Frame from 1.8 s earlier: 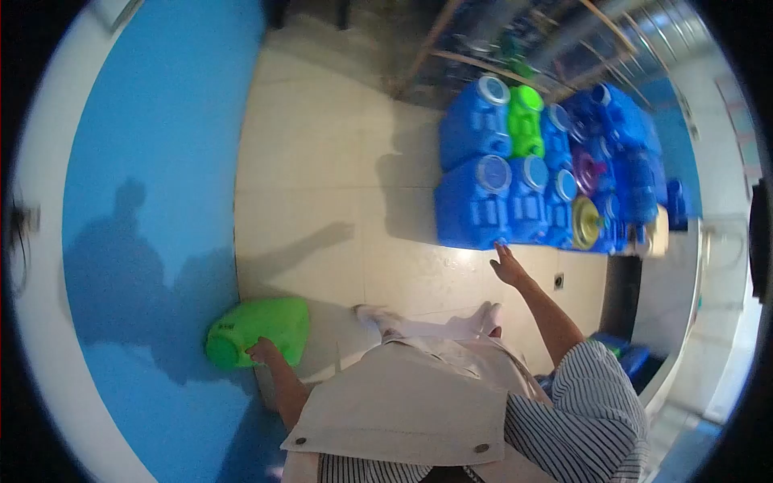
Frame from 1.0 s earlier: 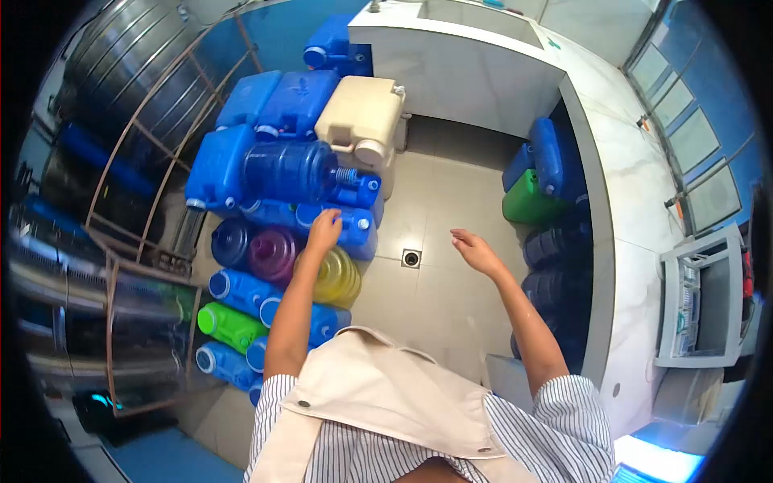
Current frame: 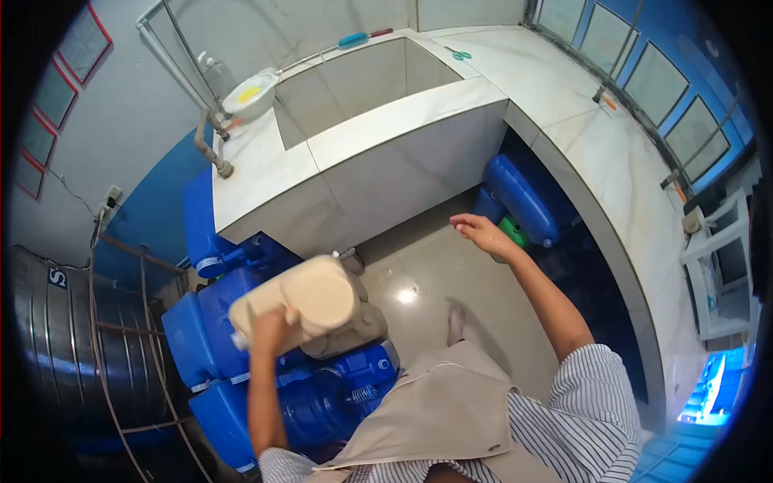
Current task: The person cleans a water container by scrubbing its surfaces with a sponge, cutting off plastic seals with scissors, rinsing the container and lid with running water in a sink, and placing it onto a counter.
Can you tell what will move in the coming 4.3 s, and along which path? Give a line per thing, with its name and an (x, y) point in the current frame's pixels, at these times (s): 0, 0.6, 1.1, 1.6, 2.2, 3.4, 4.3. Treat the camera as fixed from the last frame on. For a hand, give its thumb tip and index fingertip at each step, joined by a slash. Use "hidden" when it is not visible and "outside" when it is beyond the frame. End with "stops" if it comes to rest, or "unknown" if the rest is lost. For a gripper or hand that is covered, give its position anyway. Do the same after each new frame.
beige water container: (294, 304) (284, 8) (332, 69) (325, 51) (365, 45) (348, 57) (338, 77)
yellow sponge: (249, 93) (249, 93) (249, 93) (245, 97) (388, 37) (365, 55) (340, 108)
large beige screw lid: (326, 299) outside (337, 45) (332, 46) (390, 28) (339, 45) (292, 80)
large printed plastic seal: hidden outside (311, 17) (339, 59) hidden (348, 62) (297, 91)
left hand: (296, 318)/(284, 317) outside (329, 69)/(321, 72) (327, 69)/(323, 69) (384, 49)/(374, 53) (339, 69)/(328, 80) (300, 100)/(305, 113)
right hand: (458, 227)/(451, 221) (457, 61)/(448, 62) (327, 33)/(323, 37) (245, 99)/(241, 95) (389, 39)/(387, 29) (366, 56)/(365, 52) (344, 102)/(338, 98)

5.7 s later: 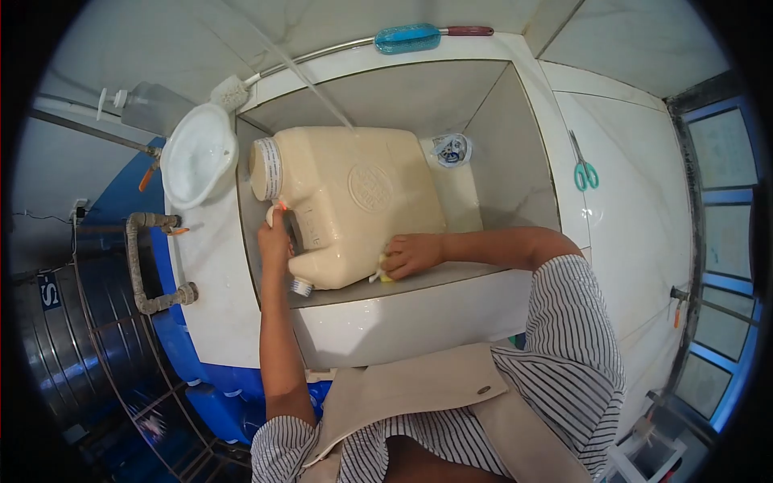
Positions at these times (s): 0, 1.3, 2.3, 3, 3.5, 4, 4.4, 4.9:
beige water container: (353, 203) (412, 207) (432, 202) (433, 216) (411, 232) (379, 210) (367, 200) (370, 195)
yellow sponge: (385, 264) (426, 121) (491, 114) (455, 139) (414, 195) (380, 146) (364, 137) (427, 128)
small beige screw cap: (301, 286) hidden (467, 96) (492, 120) (473, 214) (380, 174) (317, 155) (320, 161)
large beige screw lid: (262, 169) (383, 172) (385, 257) (376, 263) (309, 249) (281, 257) (292, 271) (293, 270)
large printed plastic seal: (273, 169) (422, 181) hidden hidden hidden hidden (303, 273) (303, 273)
left hand: (279, 205)/(285, 224) (353, 217)/(336, 217) (435, 172)/(415, 139) (445, 191)/(427, 159) (405, 247)/(394, 220) (343, 226)/(329, 205) (305, 214)/(302, 208) (304, 213)/(301, 208)
right hand: (409, 272)/(400, 272) (428, 120)/(414, 123) (475, 122)/(483, 106) (463, 152)/(466, 133) (428, 183)/(413, 178) (408, 153)/(388, 149) (382, 143)/(370, 139) (420, 132)/(415, 134)

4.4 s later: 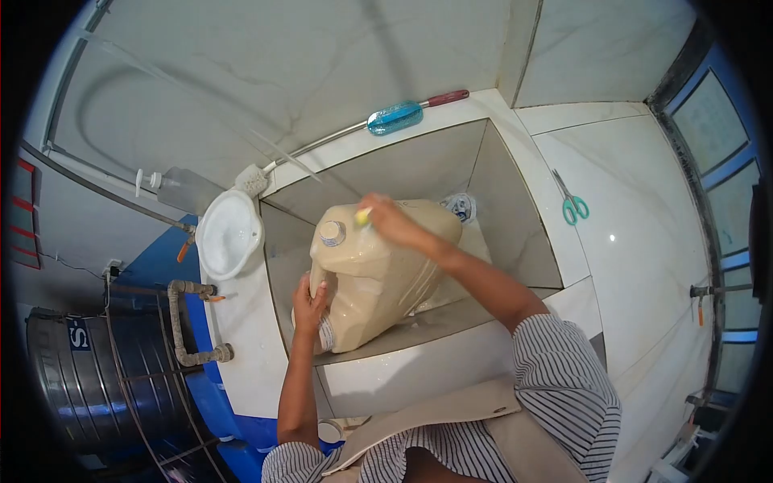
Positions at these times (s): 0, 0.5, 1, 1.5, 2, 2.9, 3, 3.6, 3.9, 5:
beige water container: (377, 268) (379, 265) (365, 270) (361, 273) (367, 273) (369, 274) (366, 280) (386, 245) (378, 248) (377, 245)
yellow sponge: (365, 216) (427, 196) (402, 203) (408, 208) (309, 218) (252, 236) (240, 233) (233, 237) stops
small beige screw cap: (331, 233) (335, 237) (287, 236) (286, 238) (284, 235) hidden hidden hidden (281, 244) (278, 261)
large beige screw lid: (316, 332) (317, 331) (316, 334) (314, 333) (326, 332) (332, 323) (331, 322) (357, 273) (393, 201) (353, 177)
large printed plastic seal: (326, 333) (326, 334) (321, 334) (321, 333) (337, 327) (346, 318) (346, 317) (381, 273) (401, 229) (363, 195)
left hand: (325, 284)/(322, 279) (324, 283)/(321, 279) (292, 271)/(301, 280) (291, 270)/(300, 280) (294, 265)/(303, 276) (292, 263)/(298, 273) (293, 263)/(299, 272) (339, 202)/(334, 192) (328, 220)/(310, 212) (325, 220)/(309, 214)
right hand: (381, 219)/(371, 217) (421, 200)/(417, 203) (392, 222)/(397, 217) (394, 224)/(400, 224) (318, 239)/(313, 216) (265, 262)/(252, 252) (244, 243)/(239, 234) (292, 174)/(291, 183) (288, 171)/(285, 179) (286, 171)/(283, 180)

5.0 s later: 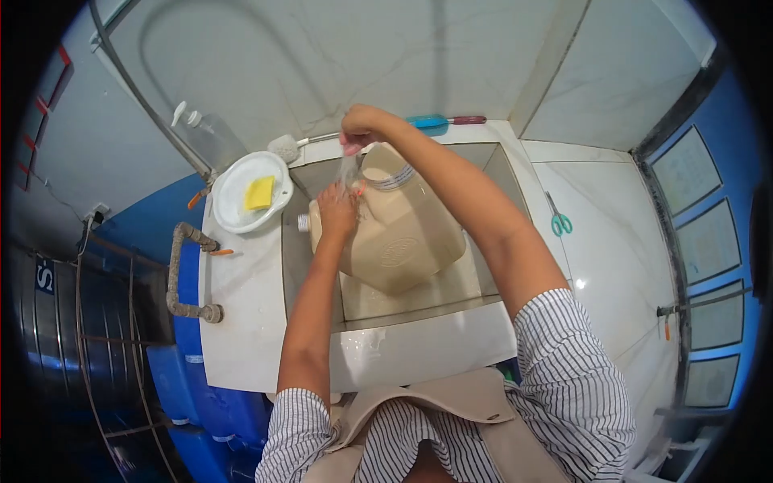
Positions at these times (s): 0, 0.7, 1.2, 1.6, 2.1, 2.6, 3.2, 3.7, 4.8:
beige water container: (393, 229) (459, 259) (459, 268) stops
teal-handled scissors: hidden (559, 215) (468, 181) (438, 201) (442, 198) (445, 195) (369, 180) (412, 189) (397, 277)
small beige screw cap: (304, 222) (428, 283) (438, 283) (440, 287) (439, 285) (439, 280) (436, 280) (372, 191) (359, 233)
large beige screw lid: (386, 164) (523, 262) (536, 254) (530, 261) stops
small printed plastic seal: hidden (429, 281) (441, 282) (445, 287) (442, 286) hidden hidden hidden (357, 226)
large printed plastic seal: (390, 182) (500, 257) (505, 258) stops
left hand: (359, 192)/(344, 185) (483, 290)/(489, 272) (445, 293)/(431, 276) (429, 290)/(424, 289) (442, 298)/(433, 274) (440, 297)/(440, 277) (440, 298)/(434, 278) (381, 171)/(377, 179) (365, 239)/(360, 224)
right hand: (346, 137)/(341, 144) (560, 223)/(562, 221) (476, 189)/(479, 186) (442, 212)/(450, 205) (445, 210)/(452, 201) (448, 209)/(452, 201) (380, 176)/(379, 171) (427, 185)/(426, 182) (408, 265)/(397, 304)

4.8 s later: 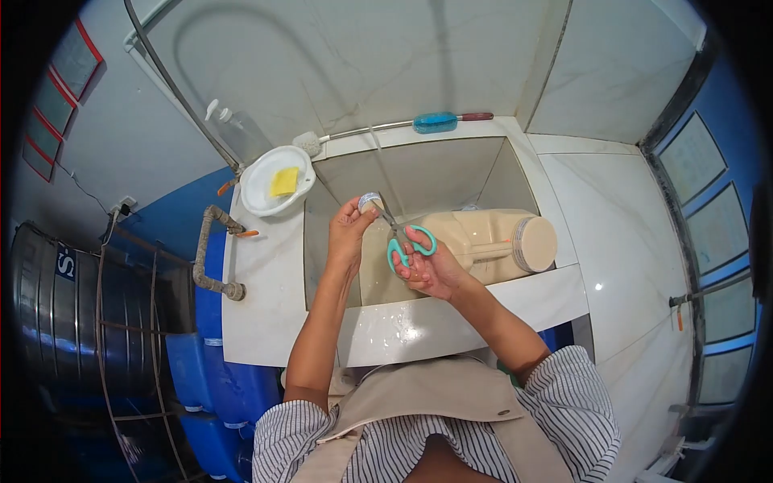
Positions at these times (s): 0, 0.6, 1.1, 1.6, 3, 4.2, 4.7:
beige water container: (471, 248) (471, 248) (471, 248) (471, 248) (471, 248) (393, 263) (394, 260)
teal-handled scissors: (402, 237) (391, 227) (360, 232) (396, 205) (540, 203) (446, 191) (365, 222)
small beige screw cap: (371, 204) (347, 238) (351, 238) (362, 225) hidden (274, 275) (274, 275)
large beige screw lid: (537, 244) (537, 244) (537, 244) (537, 244) (537, 244) (400, 267) (399, 270)
small printed plastic seal: (370, 198) (345, 234) (355, 228) (366, 221) hidden hidden hidden
large printed plastic seal: (518, 244) (518, 244) (518, 244) (518, 244) (518, 244) (429, 262) (426, 271)
left hand: (376, 209)/(372, 197) (357, 239)/(354, 232) (371, 242)/(367, 230) (370, 235)/(362, 229) (297, 244)/(288, 243) (385, 290)/(373, 281) (385, 264)/(375, 267)
right hand: (411, 225)/(402, 261) (382, 232)/(392, 235) (378, 239)/(377, 225) (385, 218)/(389, 207) (531, 204)/(531, 208) (438, 192)/(428, 190) (360, 227)/(366, 220)

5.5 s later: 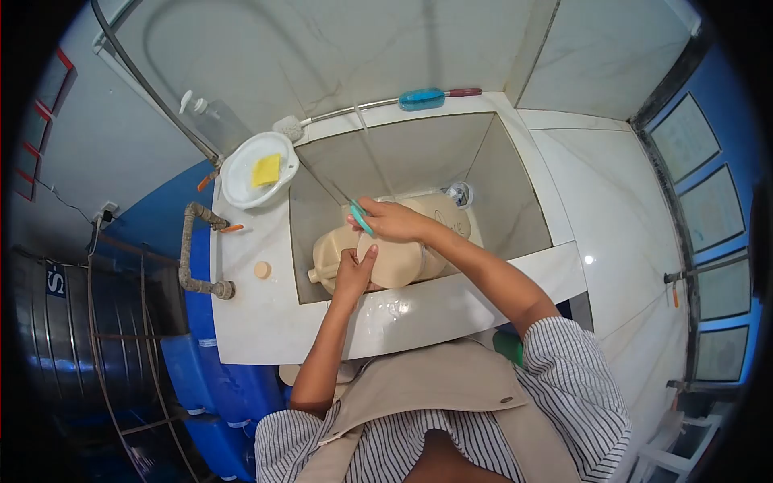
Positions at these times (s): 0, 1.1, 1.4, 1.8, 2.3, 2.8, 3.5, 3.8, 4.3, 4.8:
teal-handled scissors: (355, 211) (387, 195) (360, 192) (374, 184) (433, 181) (428, 176) (424, 202) (496, 144) (547, 141) (560, 141)
large beige screw lid: (390, 256) (357, 194) (361, 221) (377, 218) (388, 188) (416, 218) (410, 239) (444, 201) (510, 188) (502, 158)
large printed plastic seal: hidden (355, 184) (346, 191) (364, 183) (383, 152) (410, 173) (414, 194) (477, 176) (527, 171) (446, 150)
left hand: (373, 247)/(367, 252) (354, 196)/(338, 182) (358, 204)/(353, 183) (374, 200)/(372, 179) (384, 172)/(377, 156) (418, 184)/(420, 166) (426, 210)/(427, 203) (465, 167)/(464, 163) (528, 164)/(522, 157) (413, 136)/(420, 147)
right hand: (351, 221)/(361, 219) (379, 206)/(391, 219) (380, 199)/(374, 178) (396, 192)/(392, 173) (439, 192)/(437, 179) (440, 189)/(440, 177) (445, 205)/(443, 189) (491, 157)/(491, 147) (542, 153)/(547, 157) (549, 136)/(539, 137)

